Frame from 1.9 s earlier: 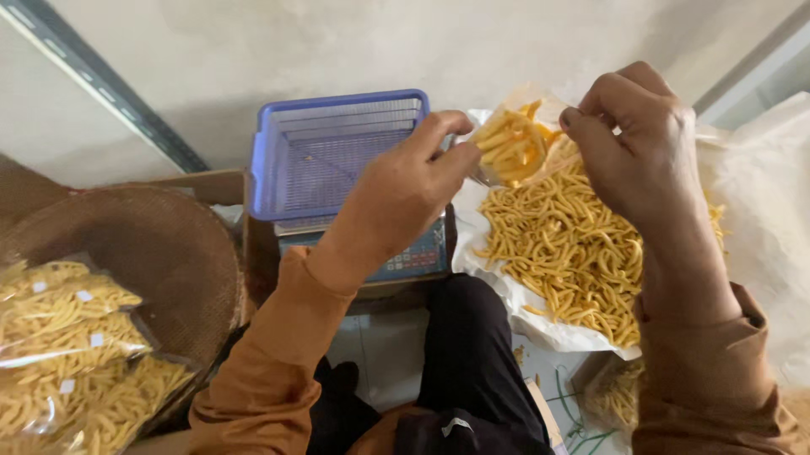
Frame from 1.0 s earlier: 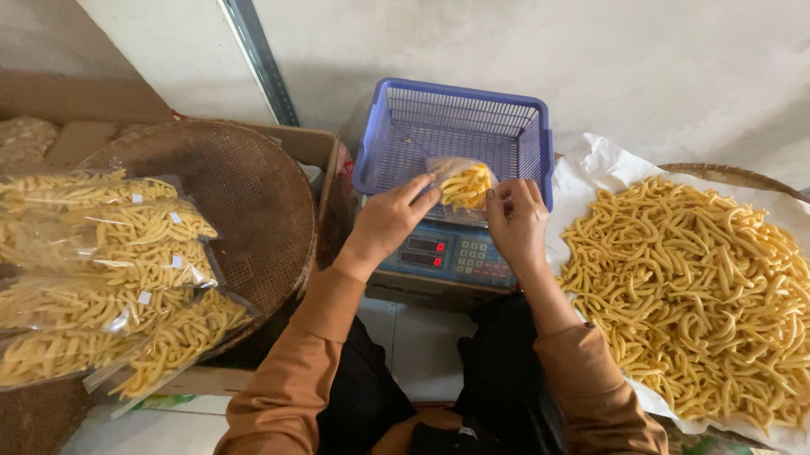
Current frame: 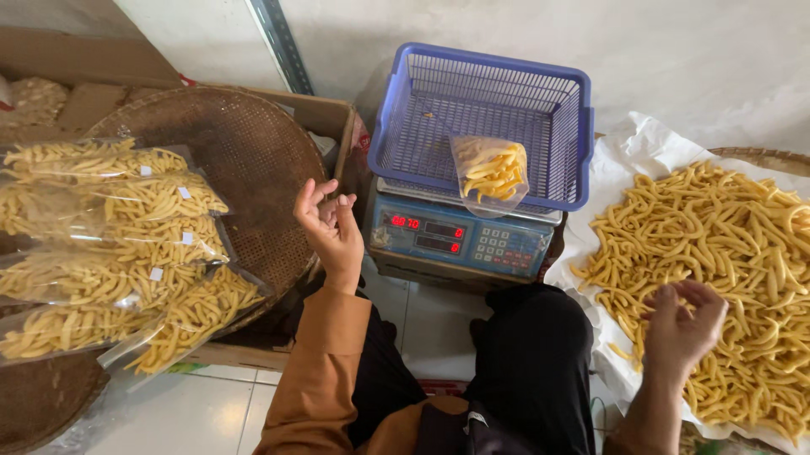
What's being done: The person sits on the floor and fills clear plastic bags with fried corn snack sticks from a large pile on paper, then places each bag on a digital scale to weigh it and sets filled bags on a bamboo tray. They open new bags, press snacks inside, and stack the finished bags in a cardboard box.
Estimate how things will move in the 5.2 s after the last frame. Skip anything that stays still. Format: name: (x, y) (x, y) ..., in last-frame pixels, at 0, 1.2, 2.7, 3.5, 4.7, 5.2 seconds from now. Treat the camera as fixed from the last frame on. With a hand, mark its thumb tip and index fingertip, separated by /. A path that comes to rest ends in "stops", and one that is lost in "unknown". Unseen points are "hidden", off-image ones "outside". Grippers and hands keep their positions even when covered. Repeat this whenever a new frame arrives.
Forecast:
clear bag filled with snack sticks: (490, 172) (490, 172) (490, 172) (490, 172) (490, 172) (498, 141)
pinch of yellow snack sticks: hidden hidden (551, 239) (521, 202) (613, 287) hidden
left hand: (346, 200)/(313, 183) (402, 222)/(399, 204) (381, 214)/(369, 194) (361, 208)/(343, 187) (406, 210)/(421, 193) (449, 134)/(459, 126)
right hand: (663, 286)/(684, 284) (610, 256)/(615, 237) (582, 227)/(584, 216) (517, 168)/(526, 154) (596, 263)/(604, 250) (554, 142)/(548, 145)

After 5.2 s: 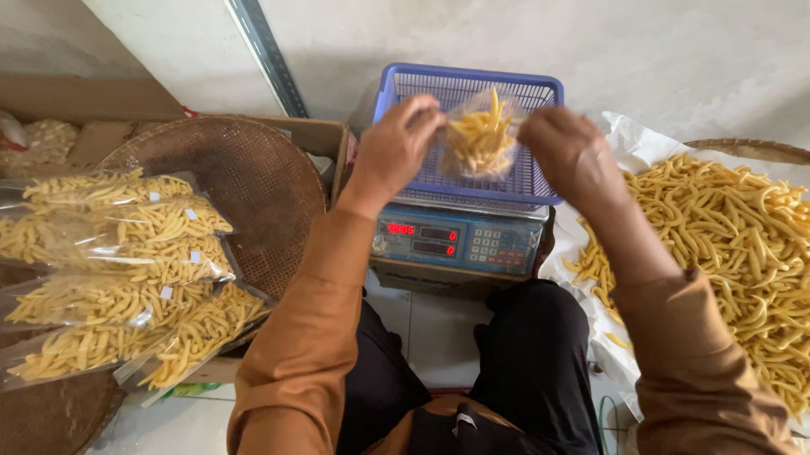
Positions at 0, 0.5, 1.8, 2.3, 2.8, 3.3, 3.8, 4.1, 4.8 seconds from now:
clear bag filled with snack sticks: (481, 136) (581, 132) (675, 211) (610, 243) (576, 228) (520, 130) (471, 159) (475, 165) (475, 165)
left hand: (434, 128)/(442, 121) (485, 131)/(478, 110) (622, 262)/(595, 174) (604, 301)/(604, 198) (577, 301)/(560, 189) (437, 175)/(408, 118) (285, 194)/(282, 186) (292, 195)/(289, 188) (283, 203)/(277, 198)
right hand: (528, 129)/(522, 131) (679, 74)/(686, 76) outside (707, 237)/(714, 224) (670, 225)/(677, 212) (609, 103)/(618, 97) (506, 170)/(495, 161) (555, 183)/(537, 170) (630, 269)/(633, 253)

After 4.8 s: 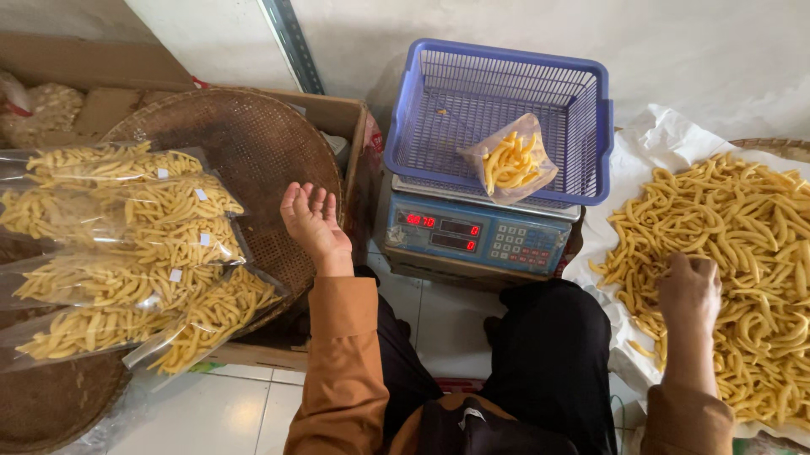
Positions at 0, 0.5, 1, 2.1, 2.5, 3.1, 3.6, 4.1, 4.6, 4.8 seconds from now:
clear bag filled with snack sticks: (511, 161) (511, 161) (511, 161) (511, 161) (511, 161) (511, 161) (511, 161) (482, 115) (219, 178) (209, 236)
pinch of yellow snack sticks: (686, 257) (706, 262) (540, 169) (521, 163) hidden hidden hidden hidden hidden hidden
left hand: (298, 192)/(293, 185) (305, 191)/(300, 184) (310, 191)/(307, 184) (312, 190)/(313, 183) (312, 190)/(312, 183) (302, 220)/(302, 213) (469, 206)/(487, 174) (462, 83)/(457, 82) (170, 168)/(165, 179) (171, 225)/(164, 233)
right hand: (665, 279)/(670, 261) (698, 261)/(701, 251) (561, 191)/(551, 175) (531, 140)/(528, 128) (607, 172)/(609, 164) (523, 309)/(521, 301) (548, 303)/(546, 293) (545, 294)/(544, 284) (534, 286)/(533, 278) (530, 287)/(530, 280)

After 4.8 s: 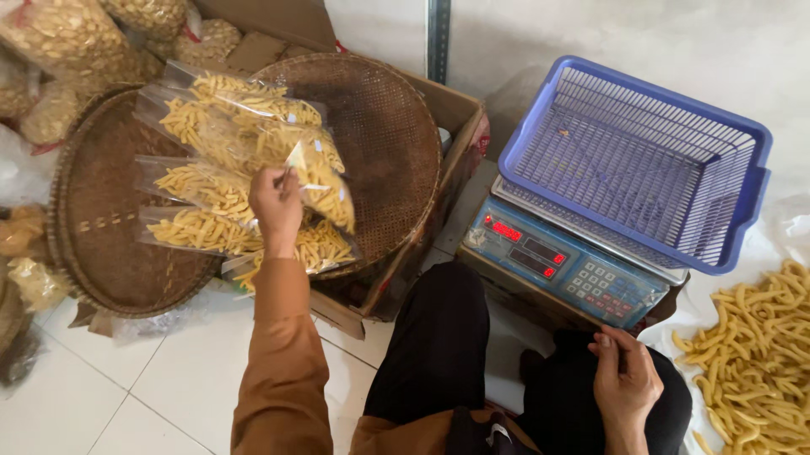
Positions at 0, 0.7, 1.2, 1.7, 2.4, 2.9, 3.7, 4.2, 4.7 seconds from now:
clear bag filled with snack sticks: (318, 185) (322, 219) (330, 220) (451, 262) hidden hidden hidden hidden hidden
left hand: (293, 165)/(285, 170) (274, 218)/(246, 203) (278, 227)/(254, 222) (612, 331)/(621, 324) outside outside outside outside outside
right hand: (607, 335)/(610, 329) (621, 354)/(621, 344) (671, 379)/(670, 368) outside outside outside outside outside outside

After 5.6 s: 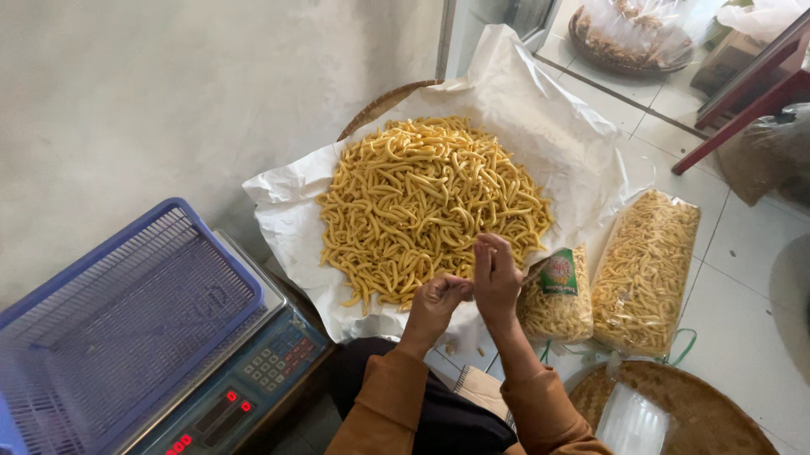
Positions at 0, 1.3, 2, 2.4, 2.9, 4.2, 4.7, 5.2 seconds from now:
empty clear plastic bag: (466, 316) (463, 303) (448, 298) (455, 279) (450, 288) (449, 286) (457, 281) (401, 243)
left hand: (467, 286)/(471, 285) (463, 291)/(460, 292) (450, 288)/(449, 292) (448, 288)/(453, 293) (438, 276)/(447, 280) (444, 279)/(449, 279) (461, 298)/(462, 279) (408, 289)/(397, 290)
right hand: (484, 244)/(487, 236) (458, 240)/(462, 233) (442, 259)/(445, 250) (450, 216)/(454, 208) (448, 222)/(451, 214) (449, 224)/(452, 218) (429, 250)/(433, 237) (392, 348)/(388, 342)

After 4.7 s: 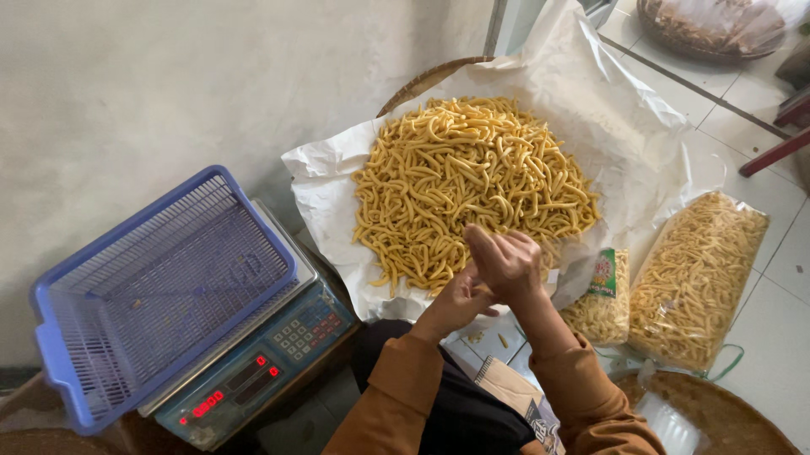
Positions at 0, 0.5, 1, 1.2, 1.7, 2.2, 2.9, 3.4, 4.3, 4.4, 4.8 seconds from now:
empty clear plastic bag: (494, 273) (439, 229) (423, 213) (441, 212) (453, 217) (489, 260) (427, 274) (421, 278) (395, 207) (397, 206) (419, 206)
left hand: (496, 290)/(498, 271) (441, 276)/(430, 276) (452, 268)/(446, 274) (472, 278)/(465, 288) (459, 278)/(450, 287) (480, 333)/(443, 280) (362, 255)/(378, 242) (348, 268)/(390, 252) (398, 217)/(395, 208) (400, 205)/(398, 194) (427, 196)/(421, 189)
right hand: (469, 238)/(474, 225) (423, 335)/(420, 330) (464, 297)/(458, 269) (479, 270)/(476, 237) (454, 258)/(456, 218) (461, 236)/(454, 197) (450, 317)/(438, 292) (463, 247)/(467, 239) (436, 203)/(434, 192) (461, 175)/(461, 159) (454, 173)/(485, 132)

